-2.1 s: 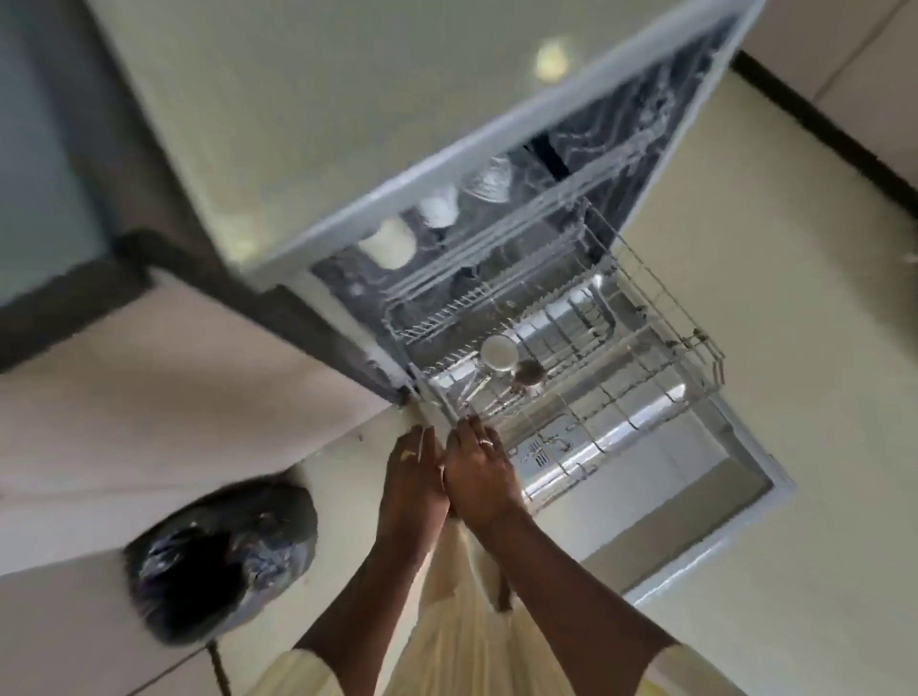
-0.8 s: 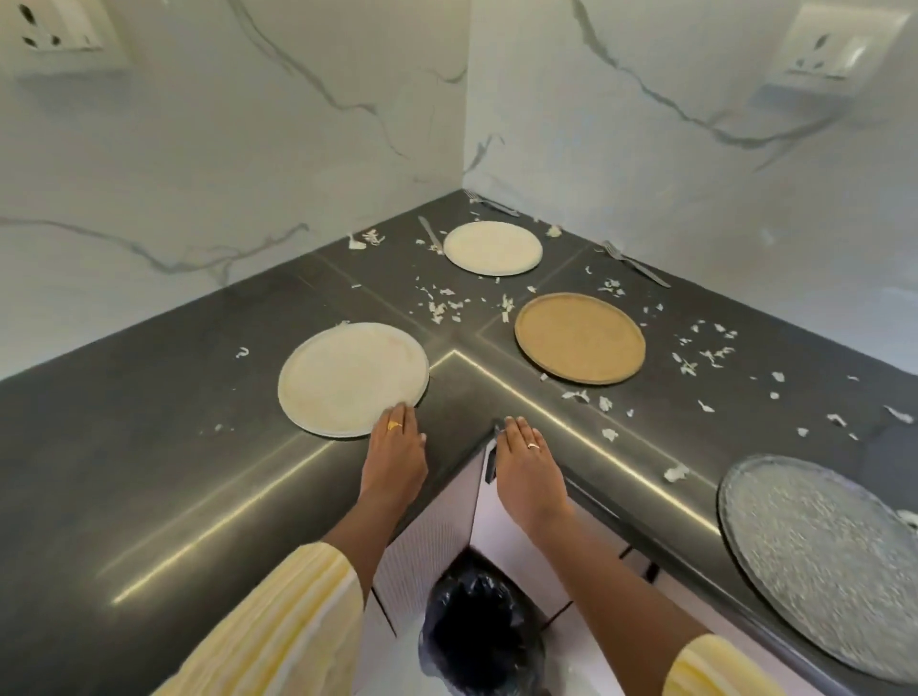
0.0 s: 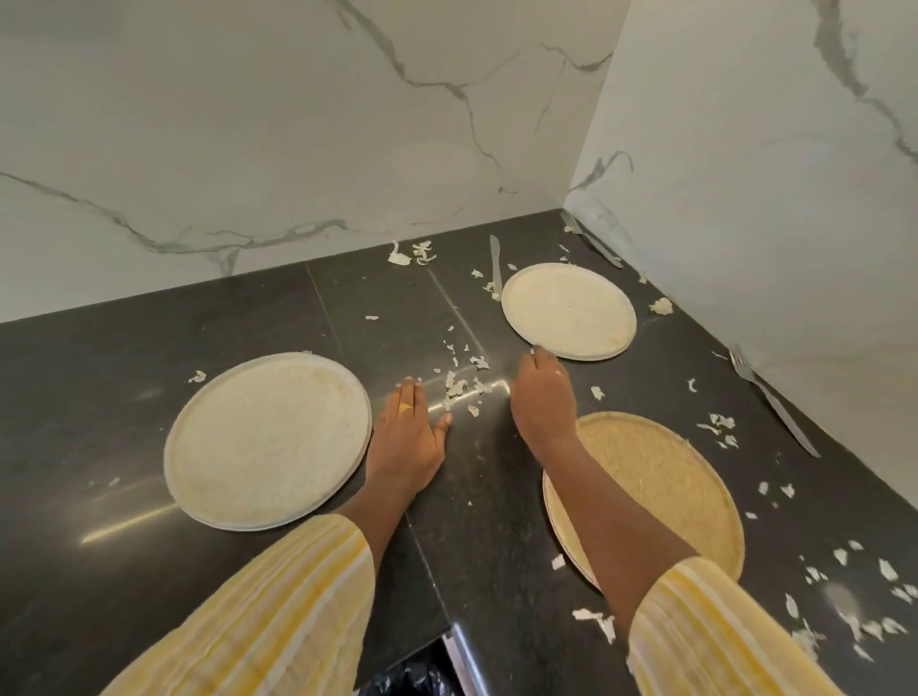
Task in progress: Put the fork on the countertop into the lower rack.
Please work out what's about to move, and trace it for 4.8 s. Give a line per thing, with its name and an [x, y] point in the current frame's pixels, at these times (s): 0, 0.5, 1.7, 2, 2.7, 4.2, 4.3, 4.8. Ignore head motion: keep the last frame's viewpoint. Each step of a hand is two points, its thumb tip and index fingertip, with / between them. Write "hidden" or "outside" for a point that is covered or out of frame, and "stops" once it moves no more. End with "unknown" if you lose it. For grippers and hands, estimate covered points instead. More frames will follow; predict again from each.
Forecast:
steel table knife: [496, 267] [496, 267] [490, 251] [489, 261] [485, 315] outside outside hidden
left hand: [443, 410]/[414, 376] [442, 409]/[415, 373] [440, 408]/[415, 374] [440, 408]/[415, 375] [440, 408]/[416, 376] outside outside outside
right hand: [528, 372]/[528, 352] [503, 288]/[506, 283] [492, 260]/[510, 256] [487, 274]/[498, 281] [500, 342]/[495, 345] outside outside unknown

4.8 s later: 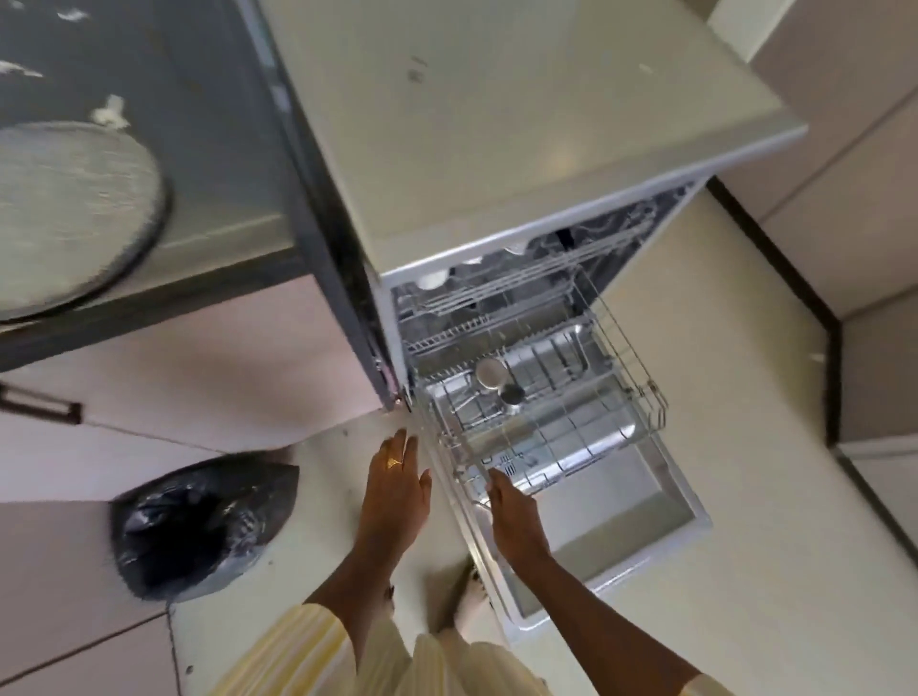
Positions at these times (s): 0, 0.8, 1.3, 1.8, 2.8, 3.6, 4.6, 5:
steel table knife: [478, 461] [560, 375] [562, 366] [562, 367] [554, 377] hidden hidden hidden
left hand: [428, 474]/[411, 436] [478, 378]/[477, 351] [488, 374]/[489, 351] [491, 375]/[492, 350] [450, 464]/[430, 438] outside outside outside
right hand: [495, 486]/[484, 487] [543, 393]/[544, 392] [549, 373]/[540, 371] [543, 373]/[532, 370] [479, 451]/[488, 423] [94, 523]/[51, 457] outside outside

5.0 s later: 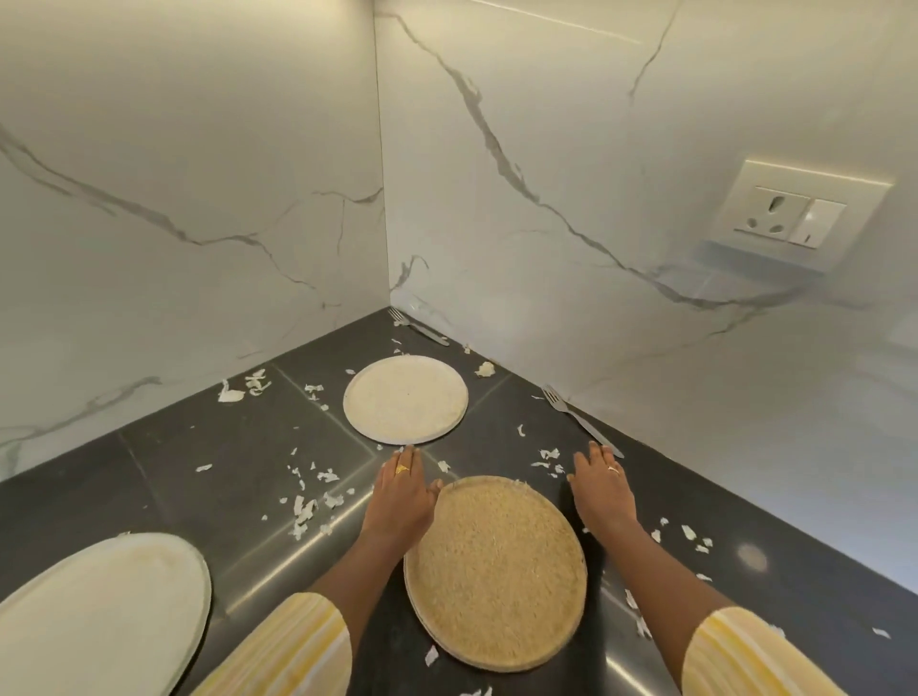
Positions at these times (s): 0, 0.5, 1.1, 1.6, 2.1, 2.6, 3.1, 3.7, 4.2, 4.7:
steel fork: [582, 420] [576, 413] [547, 412] [548, 412] [546, 410] [546, 400] [502, 429] [495, 518] outside hidden
steel fork: [419, 326] [419, 326] [419, 326] [422, 328] [417, 324] [402, 371] [368, 398] [409, 491] outside hidden
left hand: [436, 476]/[414, 443] [423, 406]/[409, 380] [418, 336]/[418, 344] [428, 325]/[417, 325] [419, 317]/[412, 323] [407, 375]/[413, 373] [377, 408]/[391, 411] [417, 509]/[430, 497] outside unknown
right hand: [573, 473]/[576, 449] [571, 419]/[580, 418] [551, 412]/[550, 412] [551, 414]/[550, 410] [554, 409]/[549, 408] [541, 411]/[550, 402] [493, 445]/[499, 439] [483, 558]/[482, 560] outside unknown

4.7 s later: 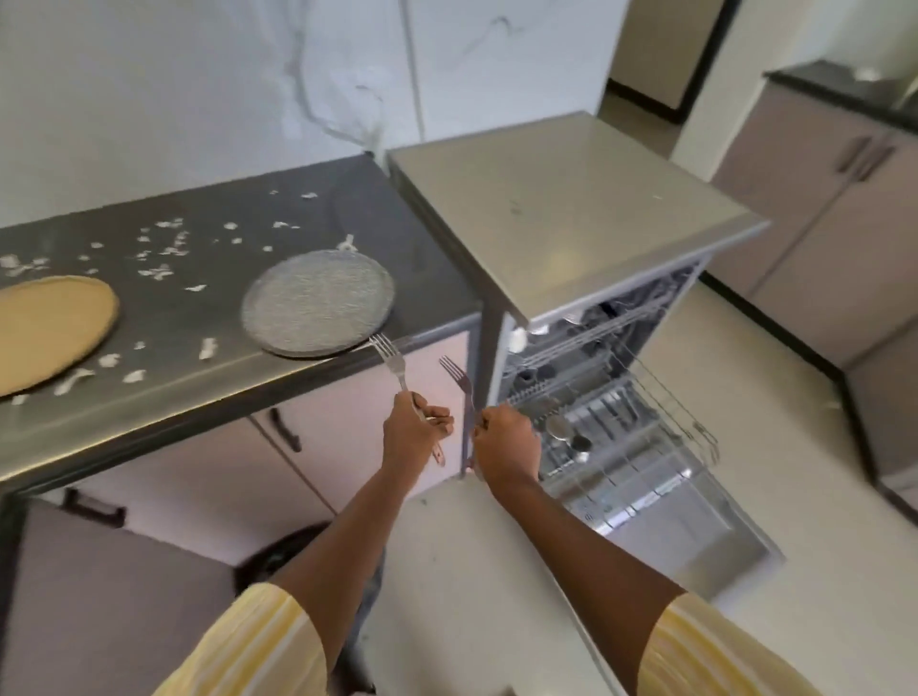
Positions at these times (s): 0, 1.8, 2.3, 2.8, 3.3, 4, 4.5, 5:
steel fork: [470, 397] [603, 436] [597, 424] stops
steel fork: [409, 397] [605, 409] [605, 408] [601, 405] [602, 405] [611, 402] [607, 405] [604, 407]
left hand: [452, 423]/[428, 408] [597, 412]/[597, 416] [597, 410]/[597, 413] [594, 406]/[589, 411] [598, 404]/[591, 411] [608, 403]/[597, 418] [603, 405]/[590, 410] [596, 412]/[597, 404]
right hand: [482, 425]/[482, 425] [614, 430]/[609, 431] [609, 418]/[598, 418] [600, 414]/[590, 416] [607, 415]/[596, 416] [604, 423]/[594, 425] stops

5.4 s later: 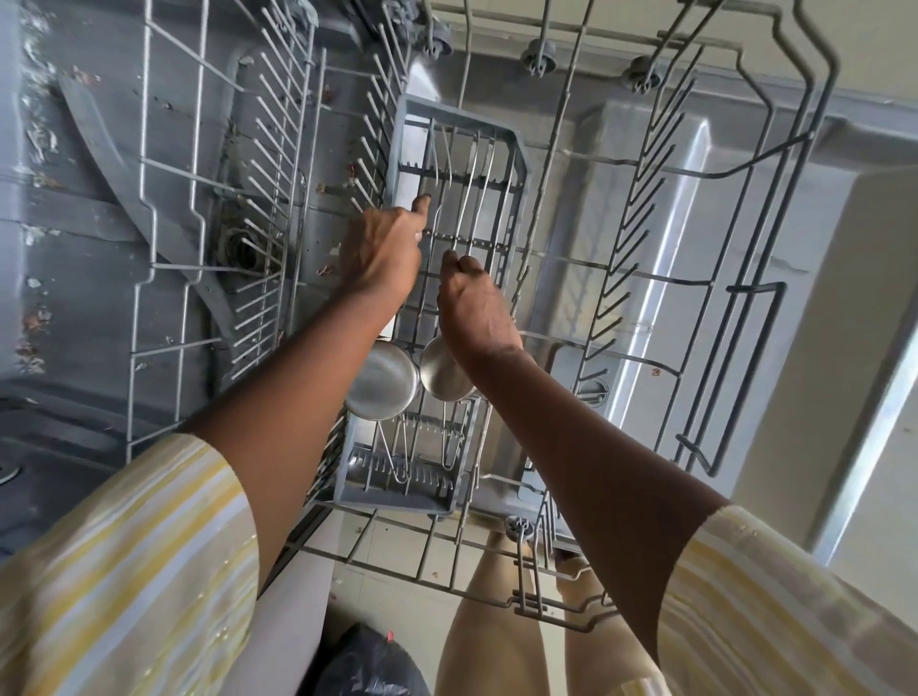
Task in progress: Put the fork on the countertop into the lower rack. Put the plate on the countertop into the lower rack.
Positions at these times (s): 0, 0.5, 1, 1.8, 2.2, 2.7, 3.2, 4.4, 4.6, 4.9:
left hand: [422, 193]/[413, 240] [417, 195]/[405, 223] [372, 259]/[377, 267] [414, 307]/[419, 294] [426, 481]/[417, 441] outside unknown
right hand: [454, 269]/[443, 272] [442, 258]/[438, 281] [455, 255]/[442, 282] [470, 380]/[461, 365] [501, 501]/[465, 423] outside outside unknown

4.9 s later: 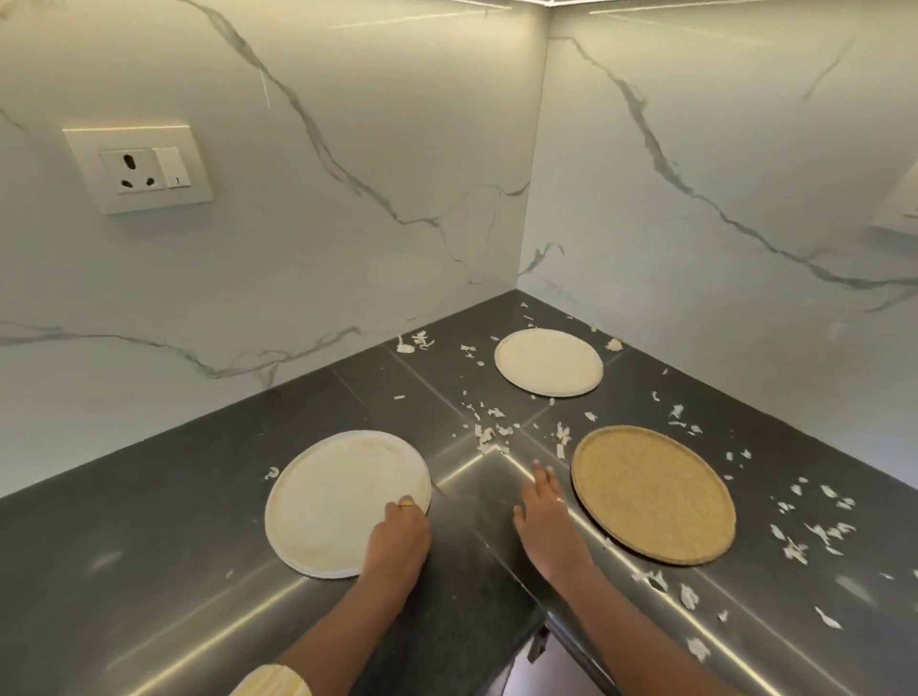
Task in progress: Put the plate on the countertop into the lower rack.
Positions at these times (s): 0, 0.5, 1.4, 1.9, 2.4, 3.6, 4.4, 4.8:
large cream speckled plate: [347, 504] [428, 338] [419, 324] [435, 321] [473, 340] outside hidden hidden
small cream speckled plate: [548, 362] [548, 362] [543, 364] [531, 324] [550, 358] outside hidden hidden
left hand: [409, 524]/[408, 510] [427, 342]/[429, 339] [413, 301]/[399, 294] [432, 318]/[428, 322] [467, 346]/[461, 354] outside unknown
right hand: [517, 497]/[523, 462] [548, 433]/[550, 415] [561, 373]/[603, 373] [558, 323]/[567, 302] [574, 372]/[583, 343] outside unknown

